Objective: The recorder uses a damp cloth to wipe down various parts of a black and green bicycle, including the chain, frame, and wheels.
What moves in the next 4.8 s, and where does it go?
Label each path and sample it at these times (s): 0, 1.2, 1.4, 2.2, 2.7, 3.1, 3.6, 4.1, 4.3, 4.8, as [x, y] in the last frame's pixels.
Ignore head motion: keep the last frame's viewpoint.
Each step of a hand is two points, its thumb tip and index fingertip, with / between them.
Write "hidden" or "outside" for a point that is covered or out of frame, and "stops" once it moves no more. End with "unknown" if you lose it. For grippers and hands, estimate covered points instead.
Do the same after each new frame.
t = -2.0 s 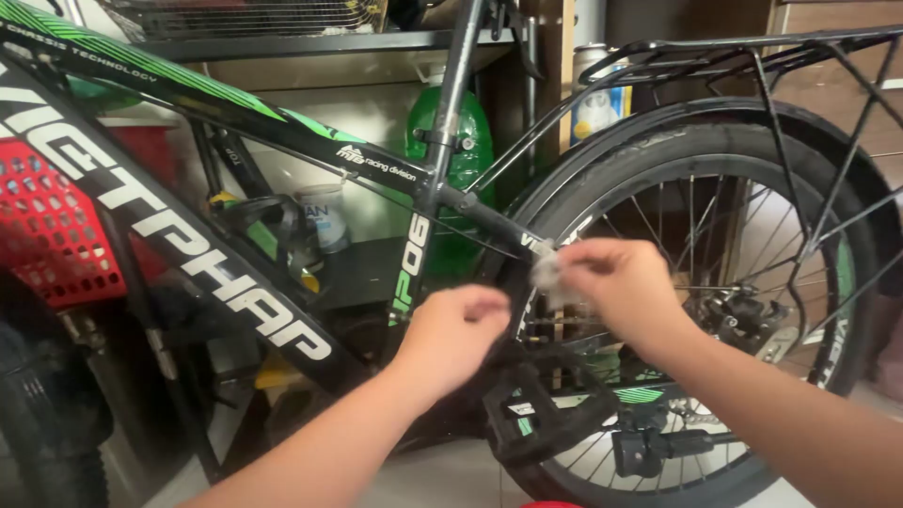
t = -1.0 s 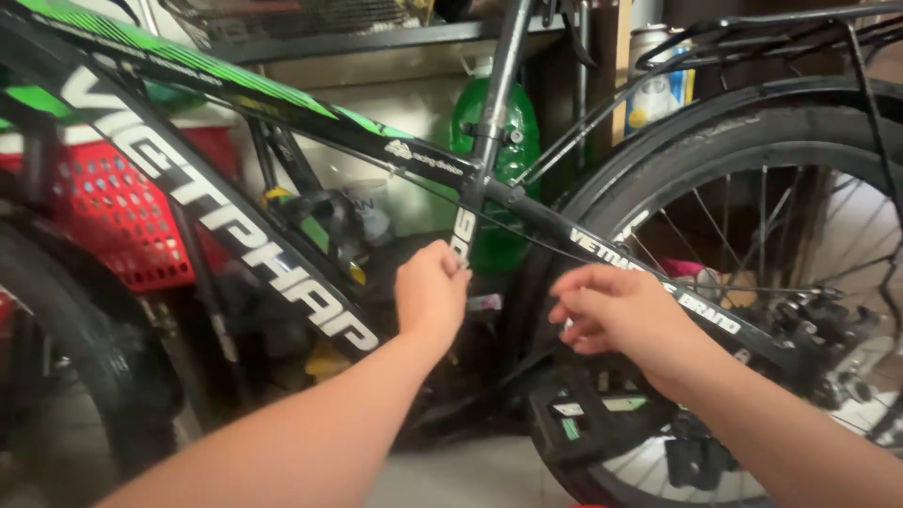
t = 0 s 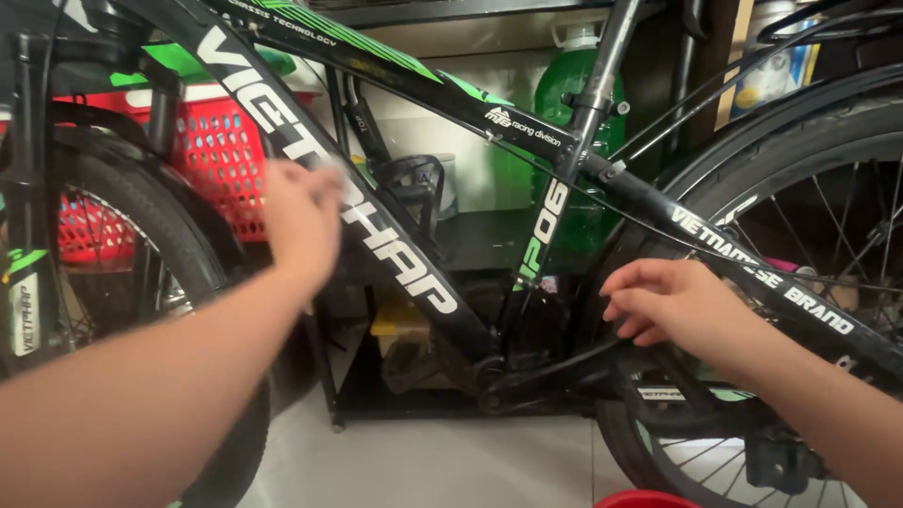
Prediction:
small grey-white cloth: [339, 183] [462, 320] [402, 280] [405, 312] [288, 222] [293, 319] hidden hidden hidden [400, 270]
left hand: [332, 191]/[330, 182] [460, 343]/[471, 336] [403, 290]/[403, 278] [406, 324]/[405, 306] [283, 224]/[284, 217] [276, 342]/[281, 333] [285, 345]/[292, 333] [275, 312]/[282, 307] [293, 338]/[295, 331] [393, 267]/[398, 260]
right hand: [617, 289]/[608, 295] [593, 286]/[580, 287] [592, 286]/[578, 288] [595, 283]/[582, 287] [579, 283]/[566, 284] [564, 287]/[551, 289] [550, 285]/[543, 289] [555, 294]/[550, 300] [552, 299]/[549, 304] [555, 327]/[550, 324]

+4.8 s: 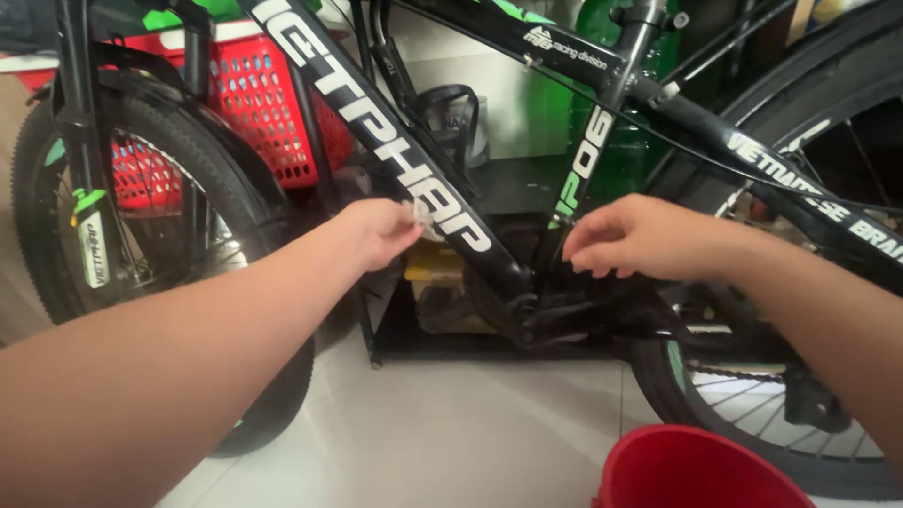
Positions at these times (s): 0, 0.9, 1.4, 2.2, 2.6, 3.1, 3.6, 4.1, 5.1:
small grey-white cloth: [419, 216] [363, 142] [267, 167] [259, 171] [280, 208] [278, 222] [221, 241] [207, 262] [193, 185]
left hand: [413, 212]/[418, 205] [351, 126]/[345, 123] [264, 169]/[274, 162] [238, 183]/[267, 171] [258, 219]/[279, 203] [252, 227]/[269, 211] [209, 240]/[210, 242] [187, 262]/[184, 249] [191, 192]/[192, 163]
right hand: [574, 264]/[569, 263] [571, 277]/[569, 275] [571, 277]/[567, 277] [568, 288]/[562, 287] [564, 294]/[559, 290] [554, 303]/[536, 274] [512, 309]/[498, 279] [495, 457]/[459, 445] [416, 404]/[412, 388]

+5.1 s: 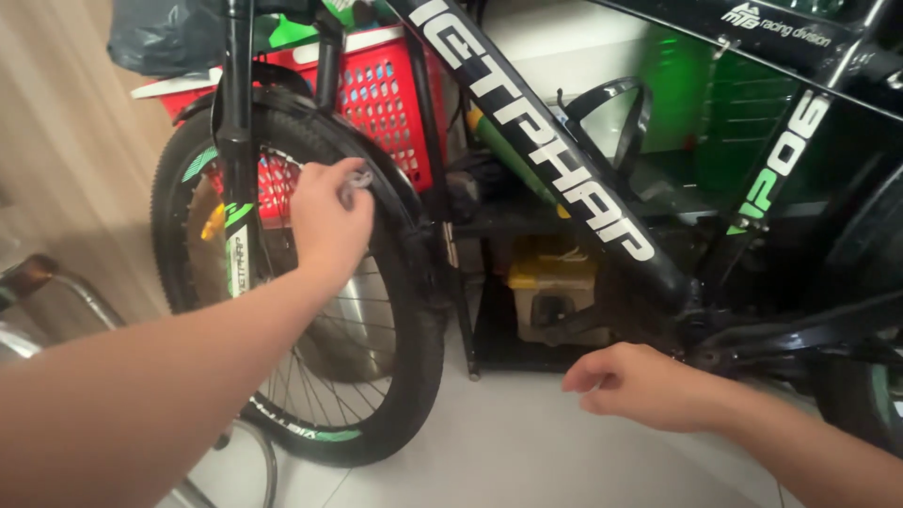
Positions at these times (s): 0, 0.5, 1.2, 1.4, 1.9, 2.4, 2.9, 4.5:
small grey-white cloth: [356, 183] [422, 201] [423, 224] [428, 230] [428, 230] [425, 235] [424, 234] [279, 50]
red plastic bucket: [846, 485] [846, 485] [846, 485] [846, 485] outside [742, 496] [582, 462] [572, 423]
left hand: [355, 190]/[355, 162] [416, 205]/[429, 200] [416, 238]/[428, 213] [419, 238]/[434, 218] [421, 240]/[436, 217] [417, 237]/[434, 218] [413, 237]/[433, 217] [256, 33]/[249, 35]
right hand: [583, 405]/[567, 388] [594, 385]/[578, 370] [611, 423]/[593, 400] [611, 429]/[594, 407] outside outside [524, 503]/outside [511, 486]/[517, 484]

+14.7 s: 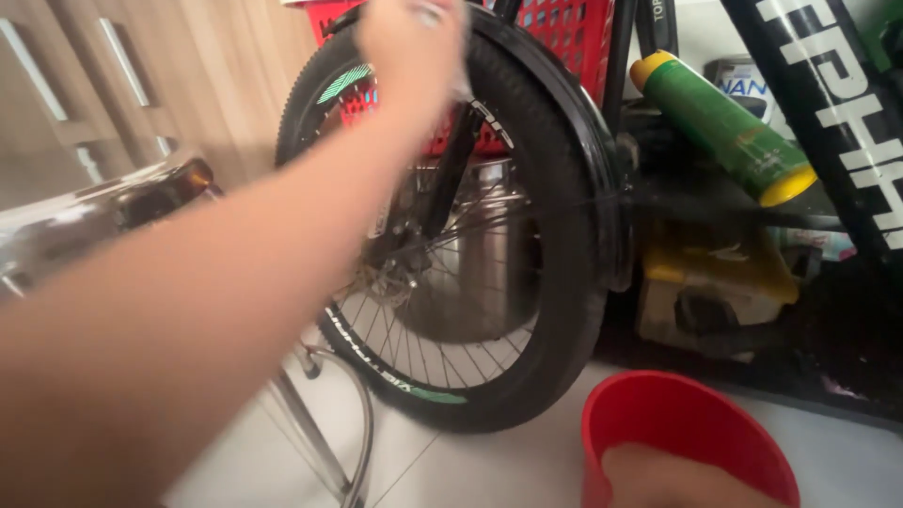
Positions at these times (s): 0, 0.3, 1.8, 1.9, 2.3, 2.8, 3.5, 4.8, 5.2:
small grey-white cloth: [451, 56] [498, 174] hidden hidden [454, 200] [484, 217] [422, 245] [486, 209] [462, 238]
red plastic bucket: hidden [664, 446] [666, 450] [669, 449] [666, 452] [667, 466] [667, 469] [647, 460] [648, 464]
left hand: [438, 13]/[424, 16] [480, 159]/[478, 153] unknown

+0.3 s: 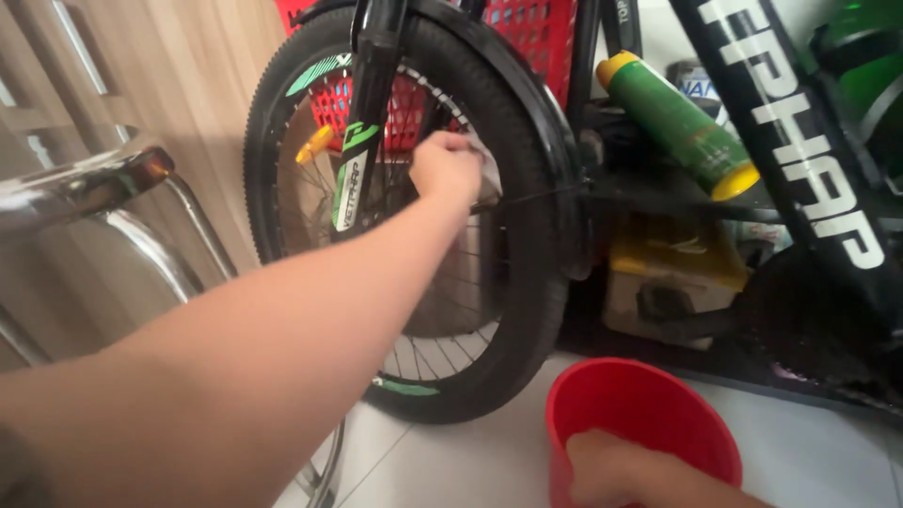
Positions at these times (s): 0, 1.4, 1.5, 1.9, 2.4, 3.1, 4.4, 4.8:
small grey-white cloth: [484, 169] hidden hidden [439, 195] [469, 213] [408, 240] [471, 205] [448, 233]
red plastic bucket: [642, 437] [644, 441] [647, 440] [643, 443] [644, 456] [644, 460] [625, 451] [626, 455]
right hand: [580, 470]/[584, 476] [590, 469]/[593, 462] [590, 466]/[589, 468] [587, 501]/[581, 498] [584, 505]/[581, 499] [583, 504]/[582, 499] outside outside

